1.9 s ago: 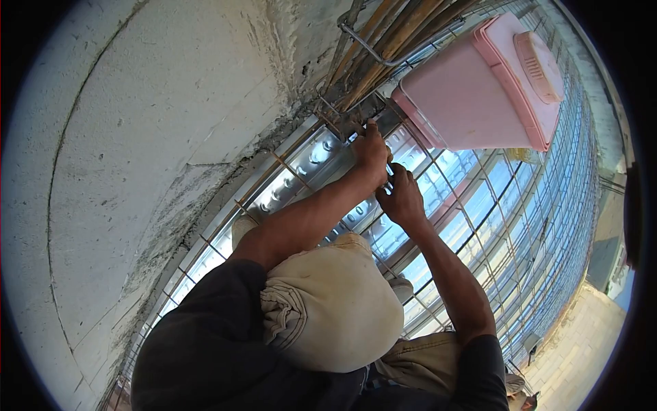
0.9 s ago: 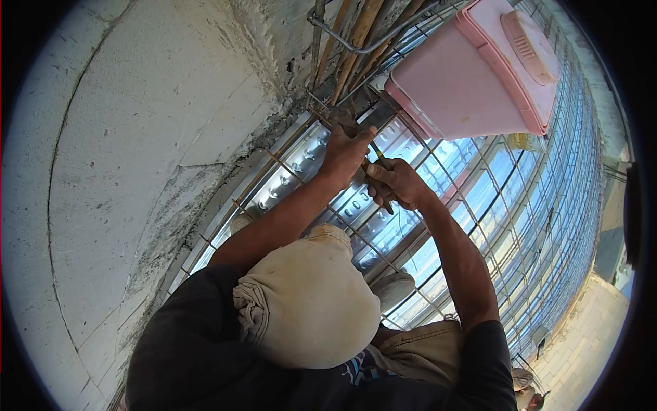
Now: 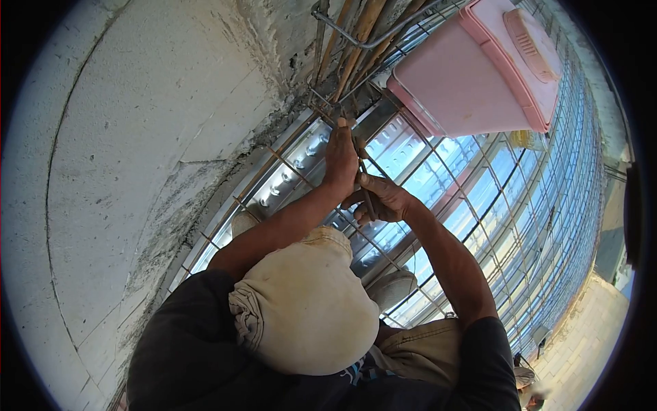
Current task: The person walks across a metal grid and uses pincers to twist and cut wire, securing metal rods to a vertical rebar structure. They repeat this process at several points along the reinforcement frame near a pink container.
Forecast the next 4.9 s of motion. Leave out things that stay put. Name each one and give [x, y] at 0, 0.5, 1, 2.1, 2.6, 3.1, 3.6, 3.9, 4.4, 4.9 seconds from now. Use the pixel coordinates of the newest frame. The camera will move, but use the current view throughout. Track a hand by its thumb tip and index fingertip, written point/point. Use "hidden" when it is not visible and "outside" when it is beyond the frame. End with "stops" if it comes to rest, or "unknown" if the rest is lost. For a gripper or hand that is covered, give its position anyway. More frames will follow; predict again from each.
steel pincers with yellow-banded handles: [360, 175] [376, 173] [399, 201] [396, 172] [396, 172] [396, 172] [396, 172] [396, 172] [395, 177] [416, 177]
thin dark tie wire: [344, 115] [367, 159] [380, 178] [362, 169] [354, 128] [337, 129] [338, 132] [335, 134] [335, 118] [335, 124]
left hand: [345, 122]/[354, 127] [371, 153]/[370, 161] [376, 170]/[368, 172] [348, 146]/[352, 152] [329, 131]/[332, 126] [329, 137]/[331, 137] [327, 127]/[333, 132] [335, 130]/[334, 139] [342, 136]/[329, 138] [334, 128]/[332, 137]
right hand: [364, 170]/[346, 184] [378, 171]/[384, 183] [395, 196]/[399, 198] [370, 178]/[369, 170] [378, 133]/[372, 128] [348, 129]/[347, 127] [338, 149]/[339, 140] [328, 154]/[333, 142] [400, 159]/[401, 165] [418, 162]/[424, 165]

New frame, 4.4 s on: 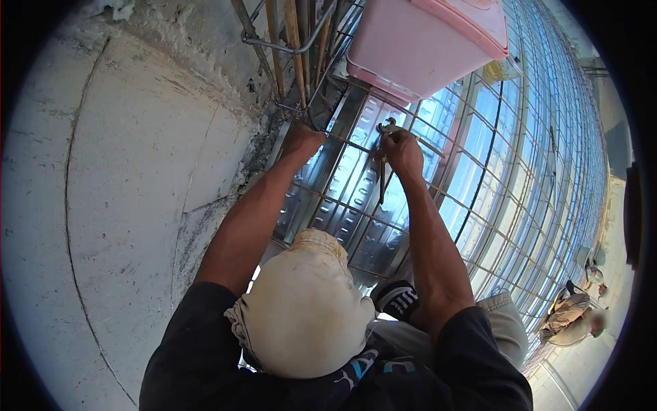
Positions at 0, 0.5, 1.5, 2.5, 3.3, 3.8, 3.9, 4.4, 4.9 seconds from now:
steel pincers with yellow-banded handles: [387, 155] [406, 149] [338, 178] [330, 175] [327, 178] [324, 173] [328, 174] stops
thin dark tie wire: [312, 121] [314, 127] [319, 137] hidden hidden hidden hidden hidden hidden
left hand: [324, 136]/[313, 142] [314, 131]/[316, 140] [316, 139]/[312, 139] [338, 148]/[336, 161] [333, 150]/[334, 162] [335, 157]/[329, 173] [340, 155]/[331, 174] [330, 148]/[331, 162] [338, 143]/[336, 161]
right hand: [385, 137]/[388, 142] [403, 134]/[409, 134] [334, 176]/[333, 170] [325, 168]/[317, 179] [335, 177]/[317, 196] [314, 195]/[321, 205] [319, 192]/[322, 206] [325, 200]/[325, 206] [332, 180]/[320, 181]

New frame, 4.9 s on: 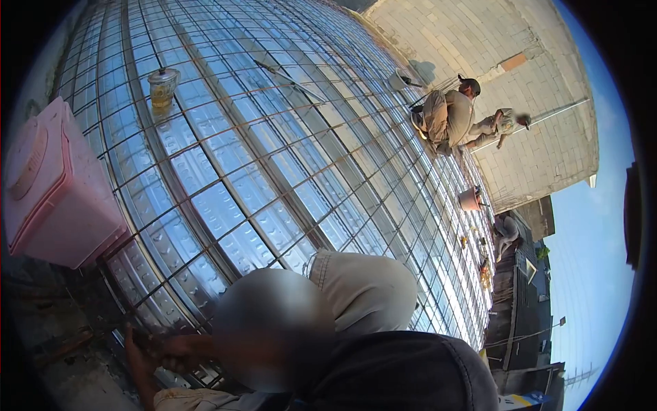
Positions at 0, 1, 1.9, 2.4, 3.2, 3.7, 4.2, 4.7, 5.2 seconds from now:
steel pincers with yellow-banded handles: [145, 347] [152, 338] [135, 346] [135, 354] [138, 348] [139, 350] [149, 325] [142, 364] [142, 364]
thin dark tie wire: hidden hidden hidden [155, 326] [147, 315] [141, 293] [74, 284] [56, 298] [58, 287]
left hand: [128, 321]/[141, 331] [137, 329]/[148, 336] [118, 333]/[125, 319] [121, 332]/[132, 324] [128, 327]/[135, 321] [142, 319]/[155, 327] [167, 326]/[154, 321] [74, 365]/[72, 356] [58, 373]/[55, 371]
right hand: [153, 346]/[149, 356] [156, 351]/[166, 361] [148, 342]/[158, 334] [157, 328]/[163, 326] [147, 306]/[153, 312] [144, 284]/[148, 284] [85, 290]/[84, 285] [62, 296]/[56, 286] [48, 327]/[42, 322]

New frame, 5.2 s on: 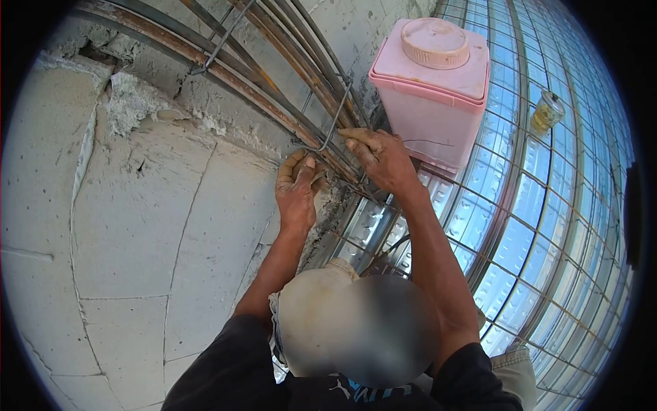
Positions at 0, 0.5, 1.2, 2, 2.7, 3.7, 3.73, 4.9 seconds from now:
thin dark tie wire: [395, 142] [324, 154] [331, 145] [335, 146] [322, 125] [325, 130] [325, 131] [323, 141]
left hand: [310, 160]/[305, 155] [297, 173]/[293, 168] [326, 138]/[324, 144] [326, 155]/[322, 151] [308, 152]/[295, 133] [296, 124]/[309, 118] [296, 123]/[309, 118] [294, 122]/[305, 120]
right hand: [353, 143]/[348, 133] [338, 137]/[337, 135] [335, 153]/[336, 140] [337, 144]/[336, 138] [326, 134]/[327, 123] [329, 131]/[327, 110] [329, 132]/[328, 111] [334, 139]/[319, 122]

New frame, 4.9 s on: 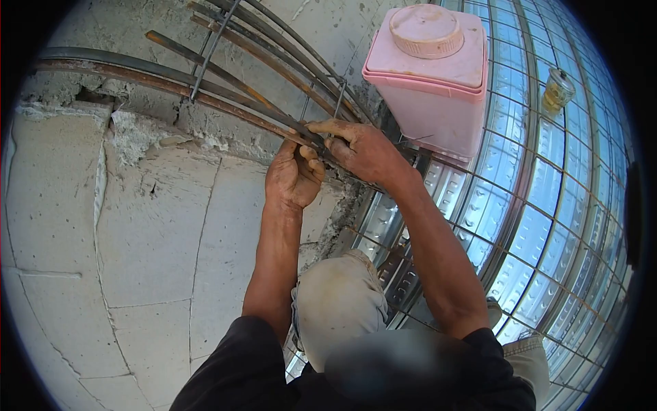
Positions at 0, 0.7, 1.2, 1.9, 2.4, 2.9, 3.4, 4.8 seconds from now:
steel pincers with yellow-banded handles: [398, 262] [398, 262] [398, 262] [398, 262] [398, 262] [398, 262] [398, 262] [370, 223]
thin dark tie wire: [322, 146] [316, 150] [318, 150] [314, 151] [326, 162] [321, 169] [331, 153] [328, 159]
left hand: [292, 130]/[302, 127] [293, 132]/[306, 134] [290, 134]/[299, 134] [303, 151]/[300, 156] [315, 157]/[315, 162] [317, 155]/[320, 161] [316, 153]/[326, 156] [309, 142]/[329, 132]
right hand: [332, 143]/[316, 127] [318, 158]/[307, 122] [329, 154]/[310, 125] [330, 155]/[324, 129] [340, 173]/[337, 163] [317, 195]/[321, 186] [338, 153]/[346, 165] [393, 204]/[399, 203]

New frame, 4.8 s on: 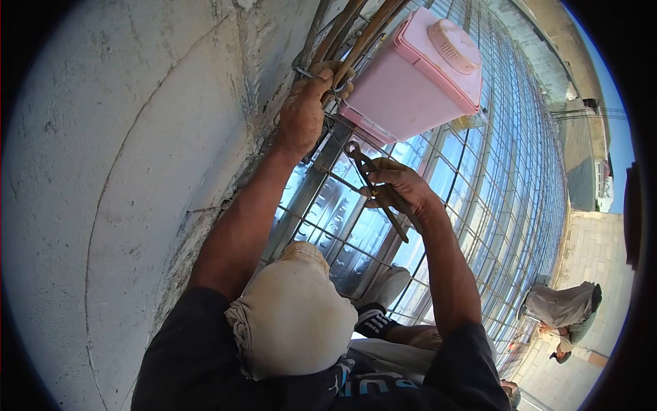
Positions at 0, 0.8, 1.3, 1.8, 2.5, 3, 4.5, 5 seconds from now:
steel pincers with yellow-banded handles: [376, 187] [367, 149] [370, 166] [370, 175] [375, 163] [380, 146] stops
thin dark tie wire: [335, 99] [335, 101] [348, 164] [382, 113] [363, 139] [351, 148] [399, 111] [366, 120]
right hand: [371, 170]/[369, 170] [371, 177]/[368, 140] [373, 170]/[379, 168] [378, 188]/[371, 194] [396, 169]/[386, 197] [395, 192]/[409, 172] [415, 175]/[391, 186] [399, 197]/[387, 207]

